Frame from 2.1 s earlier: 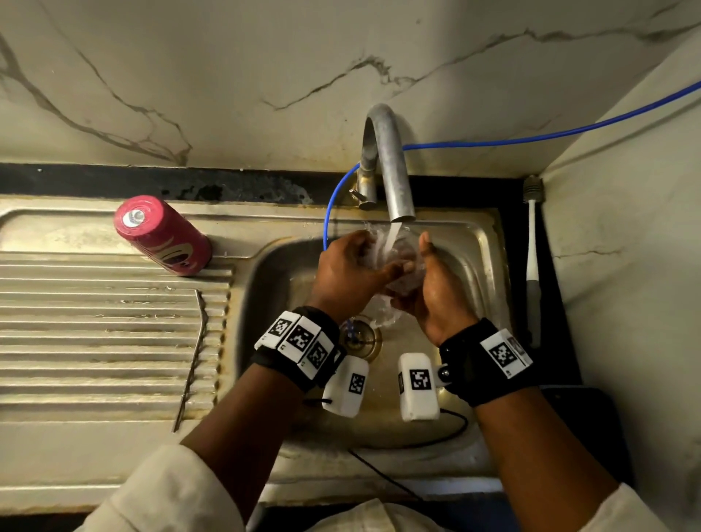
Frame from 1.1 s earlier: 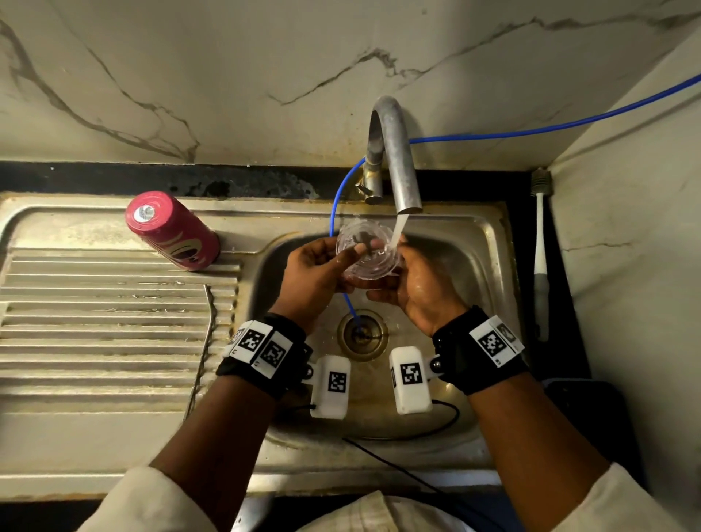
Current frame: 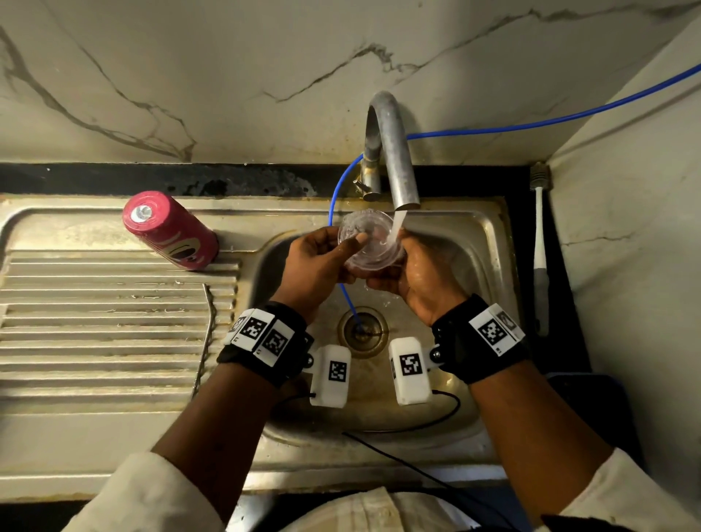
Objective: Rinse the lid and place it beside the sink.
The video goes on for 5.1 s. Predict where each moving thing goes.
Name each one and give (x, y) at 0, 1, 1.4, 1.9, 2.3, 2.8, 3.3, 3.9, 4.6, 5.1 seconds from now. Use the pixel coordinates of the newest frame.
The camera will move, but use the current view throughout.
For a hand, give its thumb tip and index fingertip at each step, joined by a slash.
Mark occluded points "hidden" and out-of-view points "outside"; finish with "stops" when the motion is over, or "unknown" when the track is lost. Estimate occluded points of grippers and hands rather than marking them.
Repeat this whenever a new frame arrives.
clear round plastic lid: (370, 241) (375, 254) (383, 239) (384, 247) (399, 295) (383, 308) (347, 266) (190, 309) (141, 338) (137, 340)
bent metal straw: (205, 347) (205, 347) (205, 347) (205, 347) (205, 347) (205, 347) (205, 347) (205, 347) (205, 347) (142, 365)
left hand: (360, 237)/(360, 236) (355, 248)/(364, 233) (338, 209)/(343, 212) (364, 186)/(363, 173) (357, 217)/(367, 210) (385, 340)/(367, 274) (384, 297)/(351, 213) (225, 328)/(192, 281) (212, 344)/(196, 345) (212, 343)/(199, 331)
right hand: (394, 228)/(372, 235) (367, 291)/(375, 262) (379, 251)/(391, 261) (413, 230)/(386, 237) (390, 293)/(403, 280) (403, 290)/(389, 292) (425, 268)/(407, 267) (324, 316)/(329, 318) (249, 328)/(256, 325) (301, 326)/(307, 325)

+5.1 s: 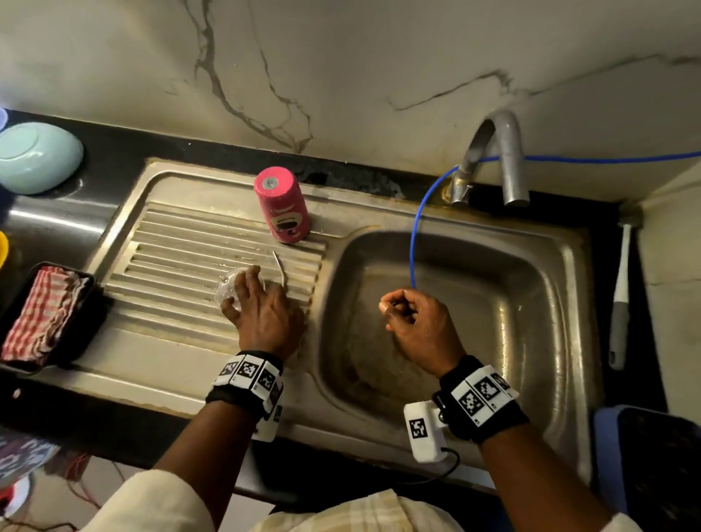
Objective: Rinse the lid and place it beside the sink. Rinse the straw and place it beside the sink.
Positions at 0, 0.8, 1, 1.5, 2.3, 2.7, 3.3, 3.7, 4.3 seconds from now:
bent metal straw: (284, 285) (404, 282) (459, 279) (480, 296) (453, 291) (457, 296) (454, 298) (453, 296) (432, 255)
left hand: (293, 308)/(282, 296) (397, 295)/(393, 293) (446, 296)/(440, 300) (473, 198)/(468, 181) (479, 231)/(492, 238) (475, 246)/(487, 247) (475, 247)/(488, 249) (475, 245)/(485, 247) (403, 220)/(407, 223)
right hand: (383, 303)/(385, 305) (426, 273)/(421, 279) (466, 260)/(462, 269) (500, 265)/(491, 275) (466, 273)/(456, 265) (470, 267)/(458, 262) (467, 270)/(456, 261) (467, 267)/(458, 257) (469, 284)/(468, 279)

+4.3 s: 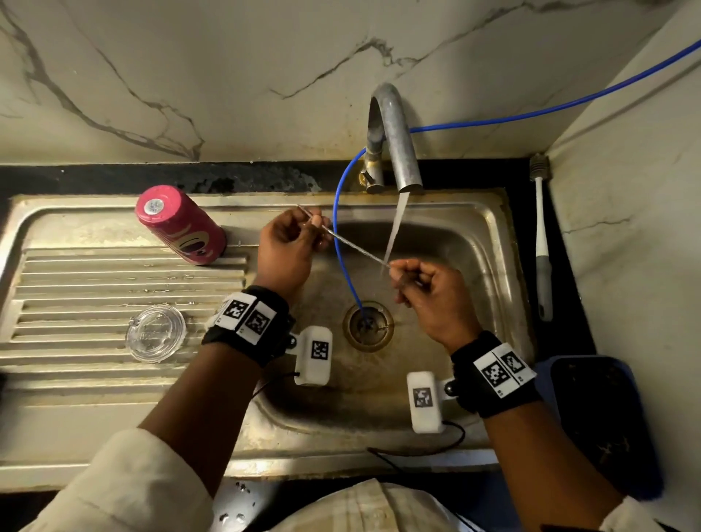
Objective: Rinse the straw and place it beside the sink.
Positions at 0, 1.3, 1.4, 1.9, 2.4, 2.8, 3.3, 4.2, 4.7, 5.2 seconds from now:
bent metal straw: (356, 248) (382, 277) (383, 278) (382, 277) (383, 277) (385, 277) (379, 245) (386, 230) (439, 218) (437, 197)
left hand: (315, 219)/(320, 221) (365, 315)/(375, 320) (369, 316)/(378, 320) (369, 322)/(379, 319) (374, 305)/(380, 313) (372, 317)/(383, 318) (365, 295)/(378, 296) (363, 258)/(367, 274) (381, 241)/(399, 231) (387, 243)/(408, 236)
right hand: (395, 272)/(392, 268) (387, 233)/(384, 239) (389, 230)/(386, 239) (387, 233)/(383, 240) (387, 230)/(383, 238) (388, 235)/(386, 243) (365, 254)/(366, 262) (362, 238)/(364, 253) (450, 196)/(439, 210) (430, 186)/(421, 203)

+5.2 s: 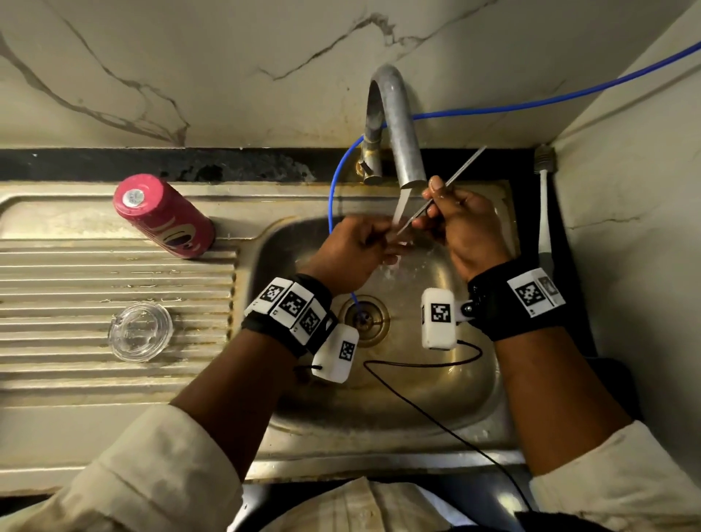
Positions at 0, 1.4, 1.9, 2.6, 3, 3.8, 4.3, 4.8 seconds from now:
bent metal straw: (441, 191) (395, 226) (379, 234) (355, 255) (380, 258) (374, 246) (394, 250) (411, 233)
left hand: (386, 239)/(409, 232) (385, 237)/(384, 248) (387, 234)/(395, 244) (396, 224)/(393, 241) (381, 211)/(392, 205) (348, 270)/(350, 285) (372, 162)/(381, 165) (359, 195)/(371, 168)
right hand: (434, 179)/(423, 198) (422, 197)/(407, 213) (418, 199)/(401, 215) (434, 201)/(402, 217) (387, 260)/(372, 261) (393, 215)/(391, 220) (383, 221)/(390, 240) (391, 224)/(389, 233)

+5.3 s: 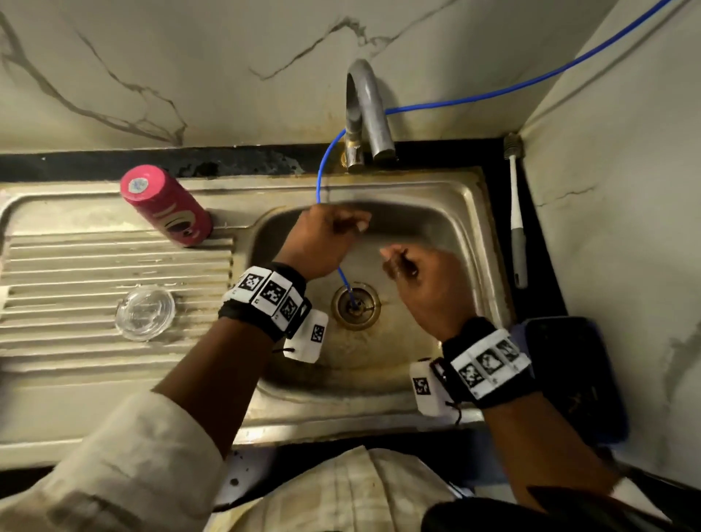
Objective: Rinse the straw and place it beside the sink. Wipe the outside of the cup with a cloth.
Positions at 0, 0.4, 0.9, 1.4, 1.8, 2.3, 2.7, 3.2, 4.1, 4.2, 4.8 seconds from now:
bent metal straw: (399, 263) (387, 278) (352, 247) (256, 273) (200, 304) (200, 326) (210, 343) stops
pink bear-face cup: (166, 205) (166, 205) (166, 205) (166, 205) (166, 205) (166, 205) (166, 205) (177, 205) (322, 279) (343, 282) (450, 296)
dark maroon checked cloth: (575, 375) (575, 375) (575, 375) (575, 375) (575, 375) (575, 375) (575, 375) (575, 375) (575, 375) (575, 375) (552, 355)
left hand: (358, 227)/(368, 217) (375, 273)/(384, 255) (351, 250)/(358, 245) (270, 283)/(271, 272) (210, 302)/(206, 295) (195, 321)/(197, 314) (190, 260)/(171, 239) (182, 210)/(163, 158) (338, 333)/(313, 271) (360, 339)/(340, 280) (488, 335)/(440, 285)
right hand: (387, 251)/(383, 253) (403, 245)/(392, 255) (384, 248)/(381, 220) (383, 248)/(366, 246) (310, 268)/(305, 281) (327, 294)/(318, 309) (324, 294)/(319, 308) (341, 286)/(339, 302) (338, 255)/(346, 221) (372, 260)/(378, 222) (552, 371)/(578, 334)

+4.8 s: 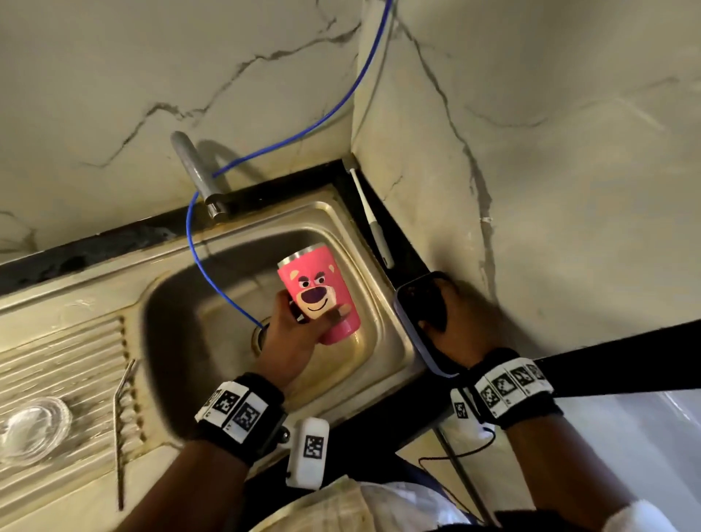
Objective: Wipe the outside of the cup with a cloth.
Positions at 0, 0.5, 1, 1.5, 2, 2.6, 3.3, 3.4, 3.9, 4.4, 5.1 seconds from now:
pink bear-face cup: (319, 293) (329, 284) (310, 267) (267, 288) (246, 282) (236, 287) (246, 284) (235, 277) (252, 282) (233, 283) (226, 288)
dark maroon checked cloth: (429, 310) (434, 315) (397, 246) (266, 244) (259, 317) (233, 288) (240, 245) (244, 271) (249, 227) (258, 308) (247, 321)
left hand: (346, 310)/(312, 288) (354, 290)/(326, 264) (278, 233)/(327, 245) (224, 259)/(260, 257) (205, 248)/(249, 266) (164, 268)/(244, 252) (201, 232)/(243, 241) (200, 235)/(221, 244) (230, 248)/(241, 256) (194, 260)/(211, 260) (216, 256)/(217, 274)
right hand: (422, 321)/(432, 285) (440, 309)/(433, 285) (382, 227)/(385, 183) (250, 254)/(243, 226) (252, 337)/(230, 296) (234, 304)/(209, 273) (232, 255)/(219, 221) (236, 280)/(220, 249) (236, 234)/(244, 203) (249, 323)/(244, 291) (242, 336)/(230, 301)

